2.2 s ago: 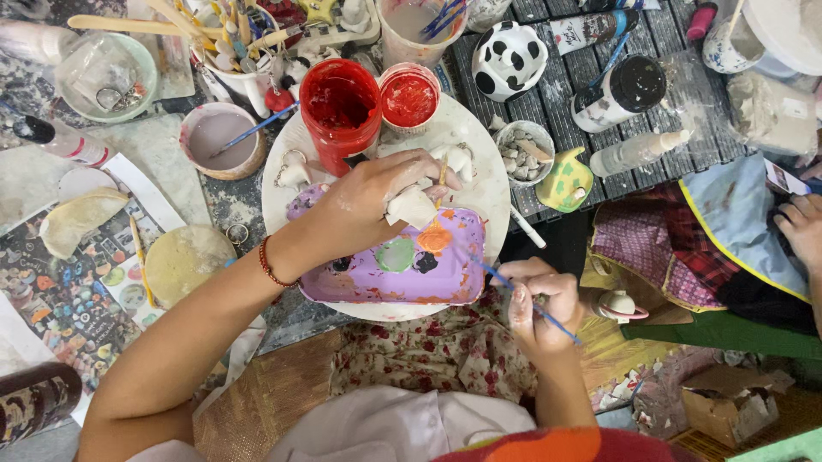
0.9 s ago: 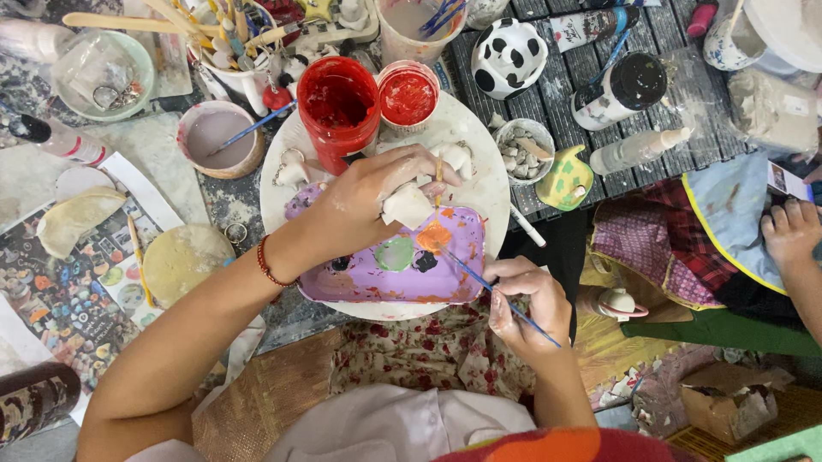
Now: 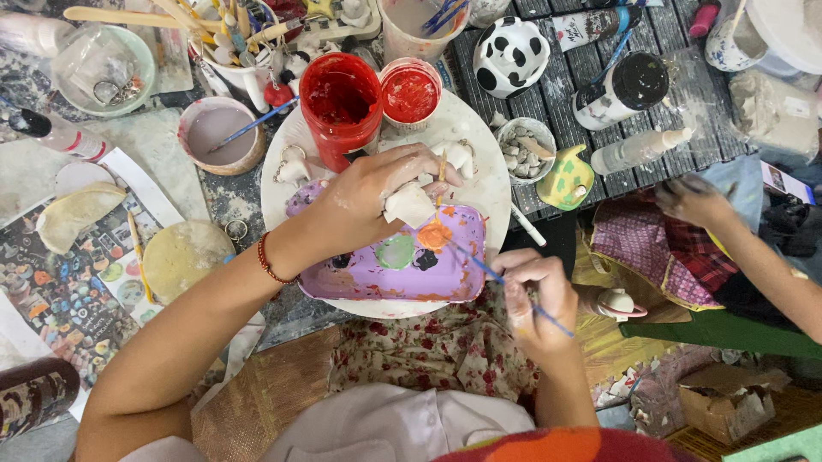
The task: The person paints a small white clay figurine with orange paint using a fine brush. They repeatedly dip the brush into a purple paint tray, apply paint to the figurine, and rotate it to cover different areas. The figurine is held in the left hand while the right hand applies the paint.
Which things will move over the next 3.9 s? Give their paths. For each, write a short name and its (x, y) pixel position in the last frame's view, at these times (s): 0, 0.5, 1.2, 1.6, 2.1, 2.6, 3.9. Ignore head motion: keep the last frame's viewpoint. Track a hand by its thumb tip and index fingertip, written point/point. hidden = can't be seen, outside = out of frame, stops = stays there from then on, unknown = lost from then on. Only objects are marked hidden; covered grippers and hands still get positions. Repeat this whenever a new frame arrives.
thin blue paintbrush: (510, 289) (519, 279) (512, 288) (511, 278) (504, 291) (514, 275) (495, 252)
crumpled white tissue: (410, 204) (408, 204) (410, 205) (407, 205) (409, 206) (408, 209) (383, 195)
left hand: (420, 221)/(452, 183) (416, 223)/(446, 186) (424, 221)/(446, 185) (428, 220)/(448, 179) (436, 217)/(449, 184) (436, 219)/(450, 186) (426, 208)/(430, 160)
right hand: (506, 277)/(515, 277) (515, 268)/(519, 265) (505, 281)/(515, 276) (503, 271)/(512, 267) (497, 283)/(508, 281) (512, 265)/(519, 266) (444, 199)/(451, 177)

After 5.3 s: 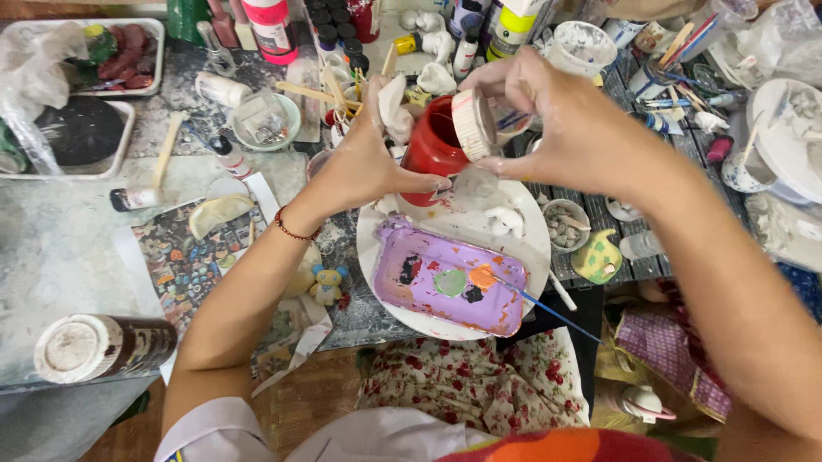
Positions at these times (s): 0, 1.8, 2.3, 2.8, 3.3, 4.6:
crumpled white tissue: (394, 109) outside (246, 24) (262, 18) (458, 124) (464, 192)
red paint jar: (434, 148) (248, 20) (290, 47) (287, 57) (284, 65) (284, 65)
white jar lid with red paint inside: (474, 124) outside outside (259, 0) (256, 18) hidden
thin yellow paintbrush: (389, 62) hidden outside outside (536, 91) (537, 160)
left hand: (443, 188)/(394, 77) (292, 25)/outside (301, 29)/outside outside (430, 123)/(457, 103) (473, 192)/(475, 183)
right hand: (492, 170)/(486, 82) (269, 16)/outside (271, 31)/outside outside (559, 55)/(534, 86) (599, 275)/(612, 241)

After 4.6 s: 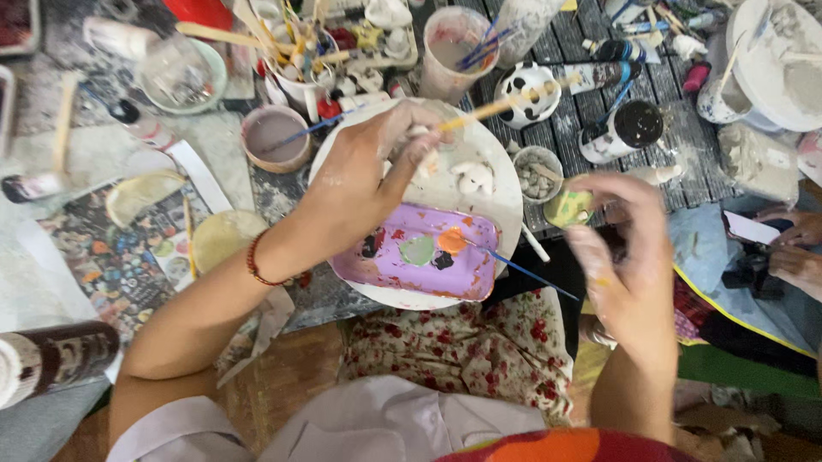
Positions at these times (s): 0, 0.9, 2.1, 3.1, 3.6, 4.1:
thin blue paintbrush: (520, 269) (516, 282) (515, 293) (517, 294) (525, 295) (529, 284)
crumpled white tissue: (424, 148) hidden hidden hidden hidden (354, 136)
thin yellow paintbrush: (503, 104) (473, 148) (447, 166) (423, 171) stops
left hand: (434, 147)/(436, 137) (422, 176)/(420, 160) (397, 165)/(399, 161) (382, 187)/(386, 99) (381, 190)/(422, 111) (381, 190)/(361, 180)
right hand: (574, 228)/(587, 190) (533, 298)/(536, 291) (526, 304)/(536, 298) (515, 303)/(528, 297) (531, 303)/(539, 297) (544, 299)/(546, 281)

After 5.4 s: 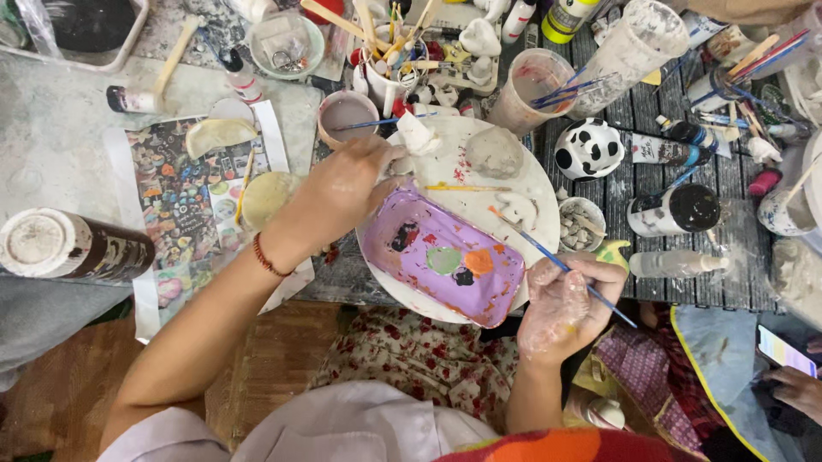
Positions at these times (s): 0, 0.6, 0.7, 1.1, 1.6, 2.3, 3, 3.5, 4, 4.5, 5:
thin blue paintbrush: (563, 266) (546, 283) (548, 276) (605, 323) (658, 379) (562, 302) (538, 286) stops
small white clay figurine: (401, 164) (408, 144) (425, 136) (517, 228) (560, 278) (502, 170) (445, 159) (465, 184) (473, 167) (479, 155) (487, 160)
wide paintbrush with blue and pink handle: hidden hidden hidden hidden hidden hidden hidden hidden (536, 93) (565, 73) (549, 95)
left hand: (392, 187)/(403, 152) (411, 151)/(409, 132) (428, 147)/(427, 124) (516, 222)/(542, 212) (541, 307)/(577, 268) (496, 150)/(519, 176) (453, 146)/(442, 158) (473, 169)/(464, 183) (474, 178)/(464, 185) (468, 169)/(484, 157) (478, 177)/(499, 160)
right hand: (574, 278)/(579, 274) (546, 285)/(549, 279) (560, 287)/(556, 277) (627, 334)/(611, 326) (674, 411)/(671, 380) (526, 295)/(533, 291) (566, 314)/(570, 277) (639, 160)/(667, 147) (534, 53)/(537, 50) (612, 27)/(610, 25) (571, 90)/(573, 78)

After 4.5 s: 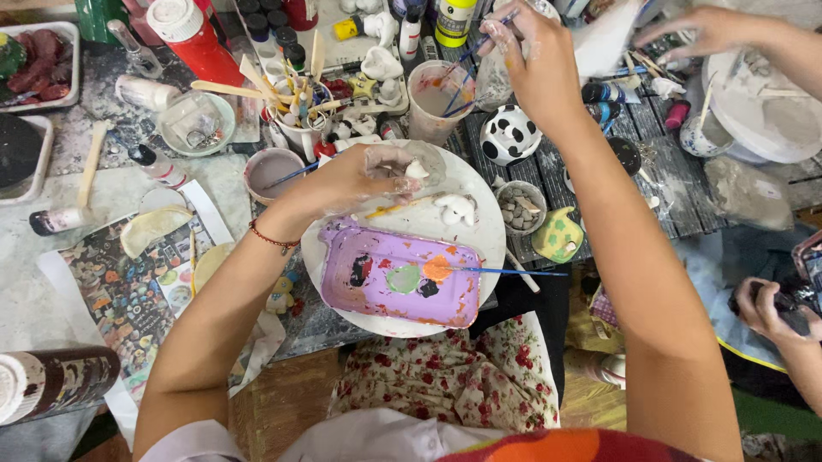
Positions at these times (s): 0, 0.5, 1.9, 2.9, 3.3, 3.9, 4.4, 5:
small white clay figurine: (416, 169) (421, 174) (466, 251) (465, 235) (467, 236) (474, 247) stops
wide paintbrush with blue and pink handle: (465, 74) (457, 98) (541, 340) (538, 325) (531, 338) (558, 344) (541, 343) (549, 340)
left hand: (410, 186)/(422, 170) (418, 192)/(433, 170) (451, 268)/(471, 238) (456, 258)/(475, 220) (457, 260)/(483, 221) (463, 272)/(501, 227) stops
right hand: (490, 24)/(487, 23) (474, 89)/(471, 78) (575, 391)/(614, 375) (552, 375)/(569, 355) (555, 379)/(560, 366) (587, 385)/(600, 359) (584, 383)/(574, 361) (578, 380)/(589, 365)

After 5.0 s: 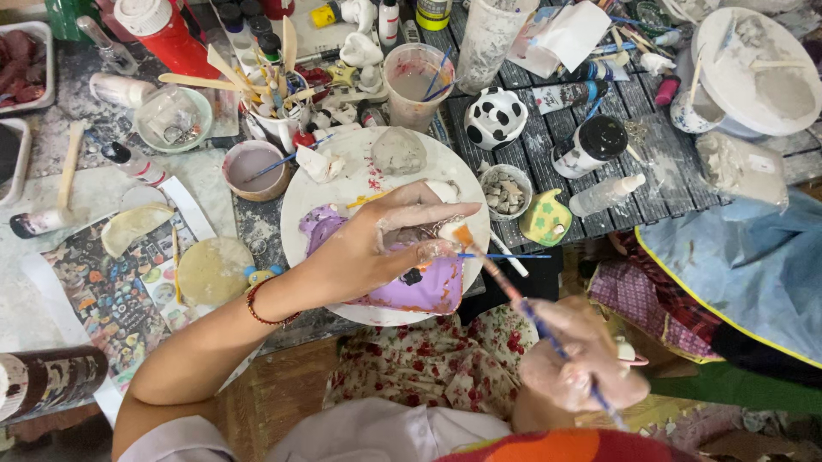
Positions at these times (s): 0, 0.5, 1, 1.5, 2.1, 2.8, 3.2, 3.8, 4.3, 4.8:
wide paintbrush with blue and pink handle: (537, 323) (529, 325) (528, 320) (533, 332) (526, 328) (574, 322) (561, 336) (539, 339) (579, 341) (547, 324)
left hand: (443, 256)/(480, 208) (445, 251)/(479, 205) (450, 257)/(472, 201) (446, 264)/(467, 201) (442, 260)/(463, 197) (448, 266)/(464, 201) (448, 263)/(462, 198) (444, 264)/(458, 207) (449, 259)/(447, 222) (440, 259)/(447, 225)
right hand: (565, 362)/(574, 347) (573, 367)/(558, 342) (568, 367)/(532, 320) (554, 373)/(565, 349) (543, 376)/(542, 325) (612, 329)/(577, 286) (582, 354)/(582, 330) (567, 362)/(569, 339) (577, 362)/(589, 343) (569, 370)/(583, 349)

